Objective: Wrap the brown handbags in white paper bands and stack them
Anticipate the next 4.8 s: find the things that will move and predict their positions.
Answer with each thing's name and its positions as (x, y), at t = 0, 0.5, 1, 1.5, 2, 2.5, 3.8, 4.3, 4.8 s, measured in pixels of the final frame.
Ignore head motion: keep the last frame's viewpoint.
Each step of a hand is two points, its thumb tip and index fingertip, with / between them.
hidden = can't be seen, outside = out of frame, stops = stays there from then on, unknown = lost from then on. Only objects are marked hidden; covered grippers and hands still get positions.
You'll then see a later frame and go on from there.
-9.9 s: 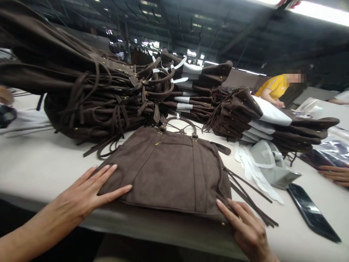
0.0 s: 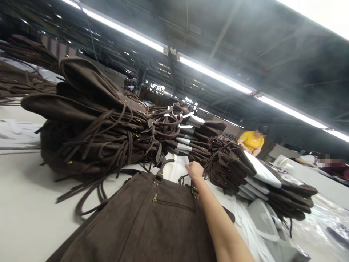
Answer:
brown handbag: (150, 226) (150, 226) (152, 231) (152, 222) (151, 225) (163, 224) (161, 225) (144, 223) (148, 223)
white paper band: (179, 169) (187, 159) (197, 143) (181, 212) (179, 221) (185, 226) (178, 235) (182, 246) (176, 233)
right hand: (186, 166)/(188, 169) (197, 147)/(196, 151) (213, 127)/(209, 131) (188, 239)/(180, 237) outside/(173, 253) outside unknown

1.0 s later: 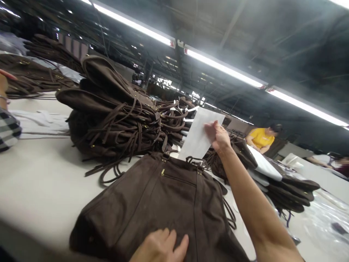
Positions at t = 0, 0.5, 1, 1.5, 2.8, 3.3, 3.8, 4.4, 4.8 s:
brown handbag: (158, 207) (158, 200) (157, 202) (167, 200) (165, 202) (152, 197) (155, 197) (169, 200) (169, 200)
white paper band: (200, 135) (183, 192) (181, 198) (185, 201) (180, 210) (183, 214) (178, 207) stops
left hand: (175, 243)/(187, 231) (173, 240)/(186, 227) (165, 240)/(178, 230) (184, 208)/(185, 206) (185, 222)/(190, 204) (185, 228)/(193, 215) (185, 212)/(190, 204) (177, 198)/(175, 202) (174, 192)/(172, 197)
right hand: (214, 119)/(211, 124) (187, 211)/(181, 210) (182, 228)/(175, 220) (185, 240)/(178, 229) unknown

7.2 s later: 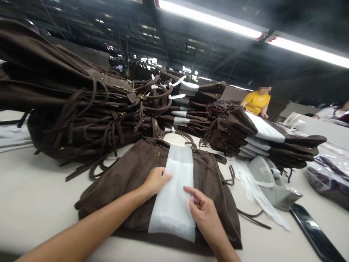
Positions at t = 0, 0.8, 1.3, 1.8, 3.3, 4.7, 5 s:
brown handbag: (161, 193) (159, 193) (160, 190) (162, 196) (160, 186) stops
white paper band: (176, 193) (174, 192) (167, 188) (169, 197) (175, 196) (176, 194) (176, 187)
left hand: (172, 176)/(169, 179) (146, 228)/(159, 202) (138, 218)/(149, 209) (132, 242)/(147, 229) (174, 168)/(172, 170) (171, 164)/(172, 164) (180, 185)/(182, 180)
right hand: (185, 202)/(183, 189) (181, 202)/(185, 186) (172, 195)/(178, 179) (178, 211)/(181, 197) (185, 208)/(191, 188) (181, 164)/(183, 166) (179, 164)/(183, 166)

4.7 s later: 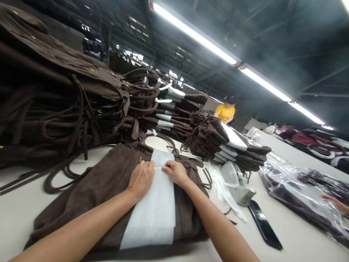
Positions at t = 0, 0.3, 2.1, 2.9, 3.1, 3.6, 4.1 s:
white paper band: (155, 200) (156, 193) stops
piece of clear tape: hidden hidden (249, 202) (166, 168) (166, 169) (164, 174) (165, 172)
left hand: (152, 168)/(153, 169) (160, 191)/(162, 185) (163, 210)/(167, 195) (161, 217)/(168, 195) (161, 217)/(168, 195) (162, 216)/(168, 195) (160, 218)/(167, 196)
right hand: (163, 168)/(164, 171) (160, 169)/(164, 171) (251, 203)/(251, 208) (166, 166)/(168, 168) (166, 168)/(169, 169) (165, 174)/(171, 175) (168, 185)/(164, 177)

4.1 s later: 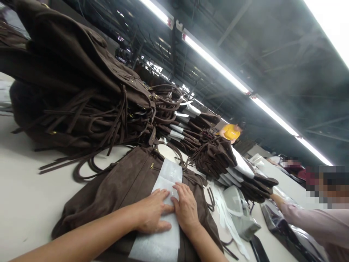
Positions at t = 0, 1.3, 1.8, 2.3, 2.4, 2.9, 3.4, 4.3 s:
piece of clear tape: hidden hidden (260, 220) (255, 239) (250, 216) (171, 177) (167, 179) (164, 184)
right hand: (176, 197)/(173, 188) (255, 209)/(253, 215) (263, 217)/(262, 222) (258, 233)/(256, 240) (252, 217)/(249, 218) (172, 173)/(172, 175) (167, 175)/(170, 177) (165, 188)/(171, 189)

